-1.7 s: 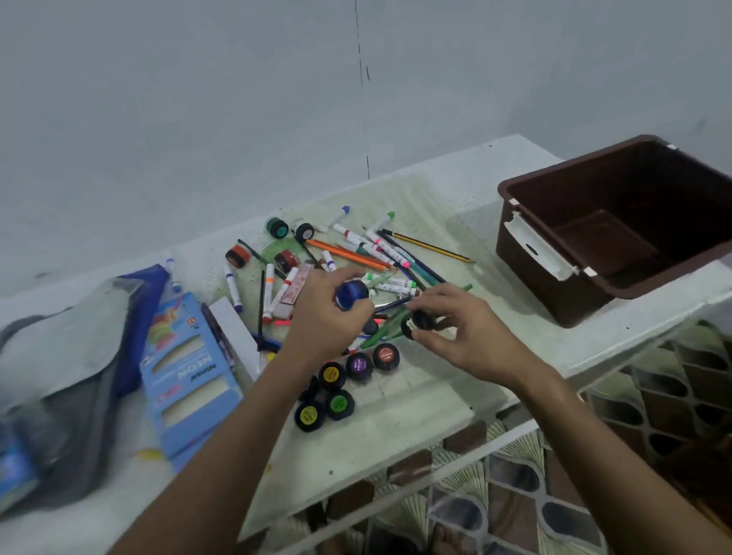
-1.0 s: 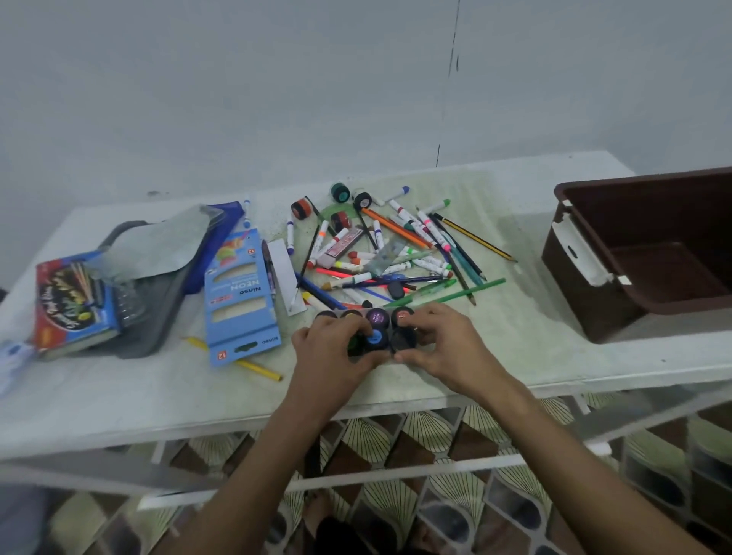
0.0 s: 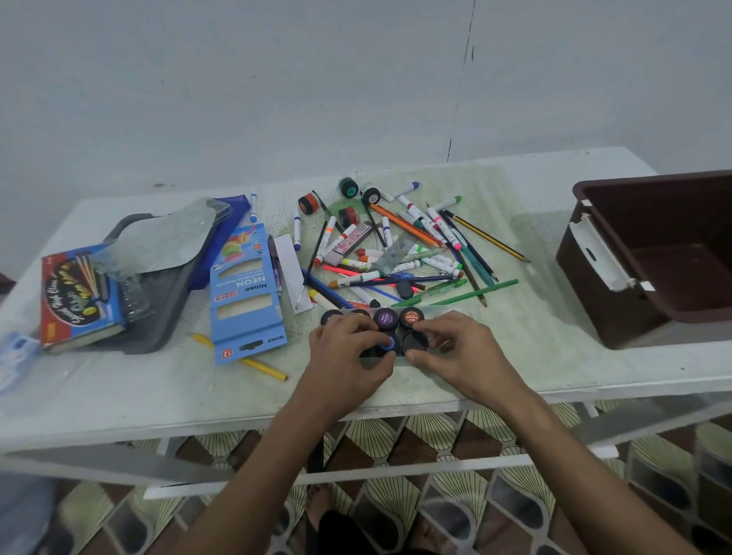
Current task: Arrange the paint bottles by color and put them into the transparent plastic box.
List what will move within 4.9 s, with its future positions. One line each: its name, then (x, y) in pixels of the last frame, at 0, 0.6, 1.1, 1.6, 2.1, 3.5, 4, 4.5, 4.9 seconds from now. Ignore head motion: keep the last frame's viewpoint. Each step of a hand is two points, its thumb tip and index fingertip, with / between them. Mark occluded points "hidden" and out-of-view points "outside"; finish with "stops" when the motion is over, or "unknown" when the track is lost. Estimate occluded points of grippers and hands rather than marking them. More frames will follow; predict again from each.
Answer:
orange paint bottle: (309, 204) (309, 204) (308, 200) (315, 199) (404, 286) (438, 316) stops
red paint bottle: (348, 217) (348, 217) (348, 215) (355, 200) (445, 285) (464, 317) stops
white paint bottle: (371, 197) (371, 197) (371, 197) (371, 197) (371, 197) (371, 197) (371, 197) (373, 194) (387, 199)
left hand: (394, 353)/(393, 344) (304, 209)/(299, 196) (315, 198)/(305, 179) (324, 205)/(312, 195) (419, 296)/(411, 265) (443, 298)/(430, 282) (343, 186)/(341, 171) (336, 191)/(353, 178) (356, 198)/(347, 181)
right hand: (406, 354)/(411, 321) (358, 216)/(358, 203) (347, 221)/(344, 199) (348, 210)/(354, 199) (438, 301)/(438, 276) (452, 305)/(456, 273) (372, 192)/(378, 180) (361, 198)/(373, 185) (378, 205)/(384, 187)

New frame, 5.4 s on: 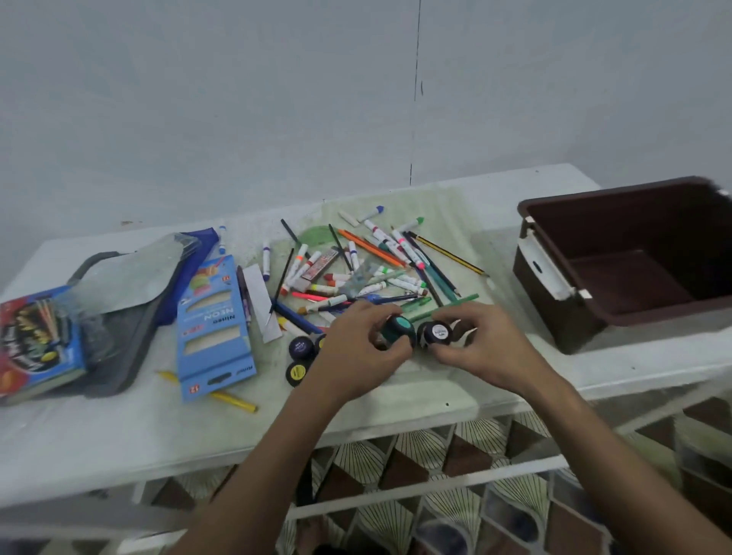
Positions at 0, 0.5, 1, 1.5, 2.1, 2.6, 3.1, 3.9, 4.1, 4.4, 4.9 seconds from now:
black paint bottle: hidden hidden hidden (382, 363) (365, 349) (361, 345) (380, 362) stops
teal paint bottle: (398, 328) (407, 352) (407, 356) stops
white paint bottle: (436, 333) (437, 353) stops
left hand: (408, 338)/(405, 309) (424, 366)/(409, 347) (424, 371)/(405, 343) (396, 370)/(377, 344) (383, 347)/(386, 326) (380, 360)/(384, 320) (400, 377)/(380, 355) (293, 326)/(283, 313) (175, 322)/(162, 309) (69, 306)/(36, 294) (96, 305)/(75, 287)
right hand: (429, 353)/(427, 325) (433, 368)/(427, 337) (430, 372)/(427, 334) (408, 368)/(404, 334) (409, 367)/(406, 335) (409, 368)/(408, 333) (410, 370)/(408, 335) (326, 329)/(327, 304) (218, 312)/(220, 292) (139, 276)/(145, 257) (158, 267)/(167, 231)

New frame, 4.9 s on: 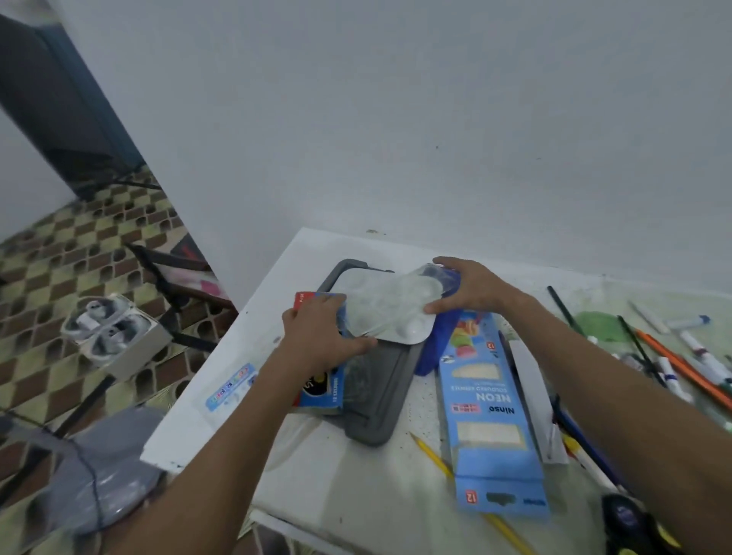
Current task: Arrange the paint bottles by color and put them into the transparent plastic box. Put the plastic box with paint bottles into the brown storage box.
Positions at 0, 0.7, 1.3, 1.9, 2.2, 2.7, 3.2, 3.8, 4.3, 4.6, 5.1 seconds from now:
clear plastic lid: (391, 301) (690, 460) outside outside outside outside outside outside outside outside outside
left hand: (377, 338)/(351, 303) (584, 483)/(566, 382) outside/(646, 469) outside/(618, 462) outside/(575, 505) outside/(597, 504) outside/(610, 468) outside outside outside outside
right hand: (426, 307)/(432, 265) outside outside outside outside outside outside outside outside outside outside

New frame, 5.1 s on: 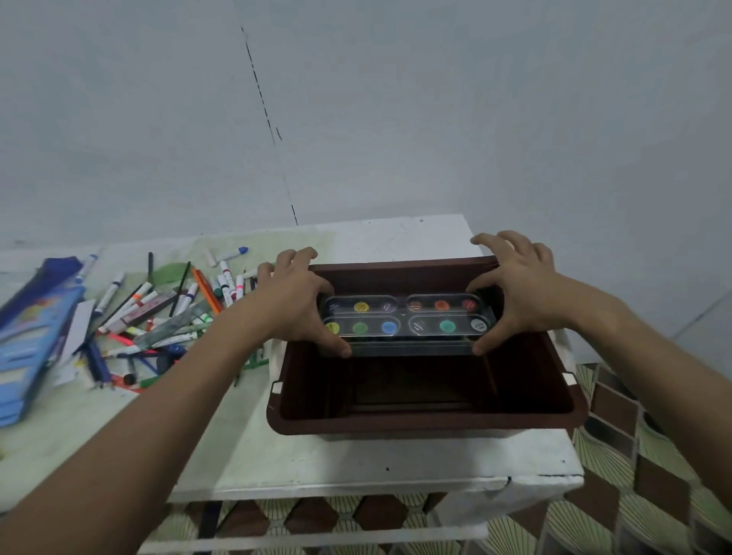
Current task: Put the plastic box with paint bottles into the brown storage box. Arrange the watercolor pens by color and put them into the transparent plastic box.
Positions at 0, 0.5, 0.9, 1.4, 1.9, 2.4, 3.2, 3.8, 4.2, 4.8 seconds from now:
blue paint bottle: (389, 328) (390, 341) (390, 349) (390, 349) (390, 349) hidden hidden hidden hidden hidden
black paint bottle: (417, 327) (417, 340) (416, 348) (417, 348) (417, 348) hidden hidden hidden hidden hidden
orange paint bottle: (441, 306) (438, 318) (439, 325) (437, 325) hidden hidden hidden hidden hidden hidden
red paint bottle: (469, 304) (464, 317) (465, 323) hidden hidden hidden hidden hidden hidden hidden
teal paint bottle: (447, 326) (444, 339) (443, 346) (443, 347) (443, 347) hidden hidden hidden hidden hidden
white paint bottle: (478, 325) (472, 336) (471, 343) (470, 344) hidden hidden hidden hidden hidden hidden
clear plastic lid: (404, 316) (405, 329) (405, 336) stops
clear plastic paint box: (404, 324) (405, 336) (405, 343) stops
clear ribbed plastic tray: outside outside outside outside outside outside outside outside outside (42, 314)
left hand: (354, 351)/(334, 296) (356, 367)/(331, 308) (354, 367)/(323, 299) (361, 313)/(352, 286) (139, 252)/(136, 228) outside outside outside outside outside
right hand: (470, 355)/(462, 295) (466, 363)/(471, 310) (469, 366)/(486, 308) (440, 339)/(435, 290) (172, 250)/(167, 229) outside outside outside (0, 313)/(13, 305) (34, 292)/(57, 285)

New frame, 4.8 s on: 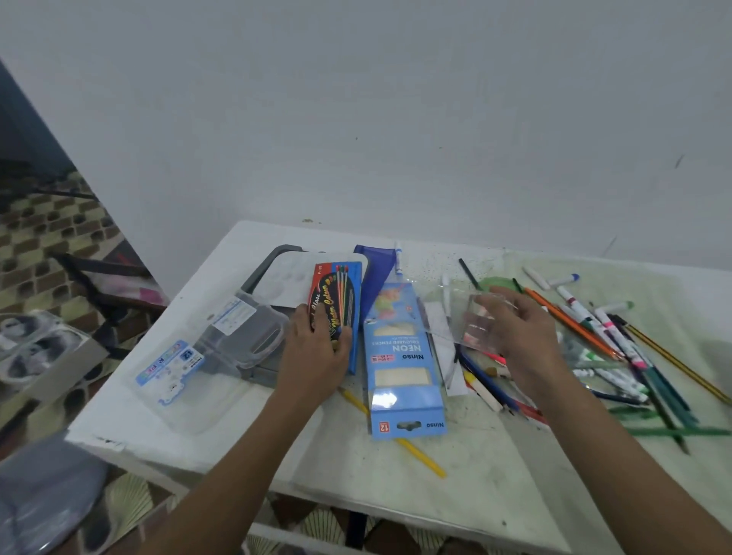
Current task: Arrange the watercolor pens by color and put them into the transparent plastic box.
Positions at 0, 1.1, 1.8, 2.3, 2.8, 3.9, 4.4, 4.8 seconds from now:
clear ribbed plastic tray: (460, 318) (597, 490) (589, 478) (565, 475) stops
yellow crayon in white wrapper: (483, 391) (483, 391) (483, 391) (483, 391) (480, 375) (506, 466) stops
black crayon in white wrapper: hidden (543, 400) (543, 400) (543, 400) (555, 396) (523, 476) (524, 476) (517, 469)
left hand: (346, 324)/(319, 304) (574, 520)/(512, 416) (577, 488)/(500, 399) (517, 394)/(480, 395) (496, 387)/(489, 410) (521, 472)/(508, 466) (519, 471)/(511, 469) (519, 474)/(508, 464)
right hand: (482, 297)/(483, 291) outside/(661, 449) (672, 543)/(657, 432) (537, 410)/(543, 392) (556, 400)/(556, 394) (530, 455)/(527, 448) (537, 494)/(523, 468) (531, 478)/(516, 451)

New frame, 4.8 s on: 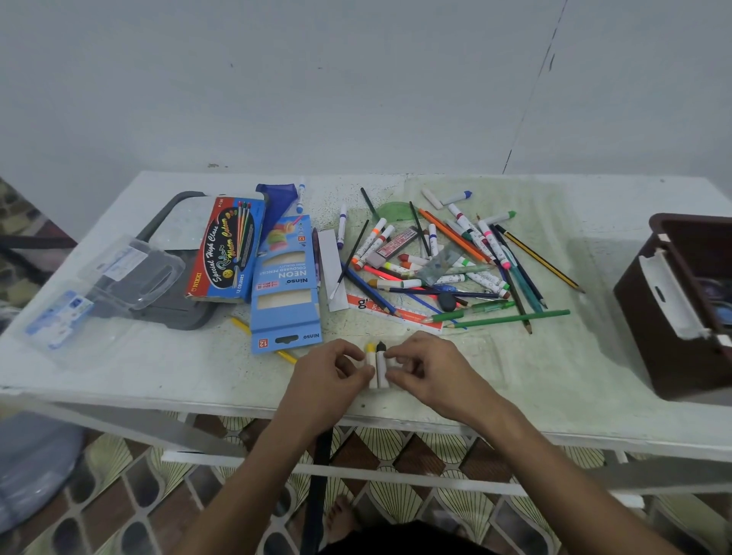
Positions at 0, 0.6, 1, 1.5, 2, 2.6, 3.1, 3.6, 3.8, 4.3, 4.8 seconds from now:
ochre crayon in white wrapper: (389, 284) (389, 284) (389, 284) (393, 282) (389, 282) (382, 268) (391, 336) (393, 365) stops
green crayon in white wrapper: (500, 217) (500, 217) (500, 217) (500, 217) (498, 218) (504, 219) (434, 351) (408, 366) stops
left hand: (374, 365)/(366, 358) (372, 313)/(369, 307) (382, 281)/(389, 271) (384, 280)/(385, 274) (383, 280)/(384, 270) (384, 271)/(385, 262) (399, 331)/(385, 317) (407, 342)/(396, 348) (400, 352)/(399, 344) (398, 361)/(403, 338) (400, 360)/(405, 334)
right hand: (386, 367)/(379, 348) (411, 326)/(408, 312) (488, 289)/(490, 278) (508, 253)/(511, 246) (505, 221)/(501, 207) (499, 226)/(503, 217) (417, 351)/(425, 353) (412, 350)/(414, 341) (410, 364)/(411, 347) (407, 365)/(400, 341) (405, 369)/(400, 347)

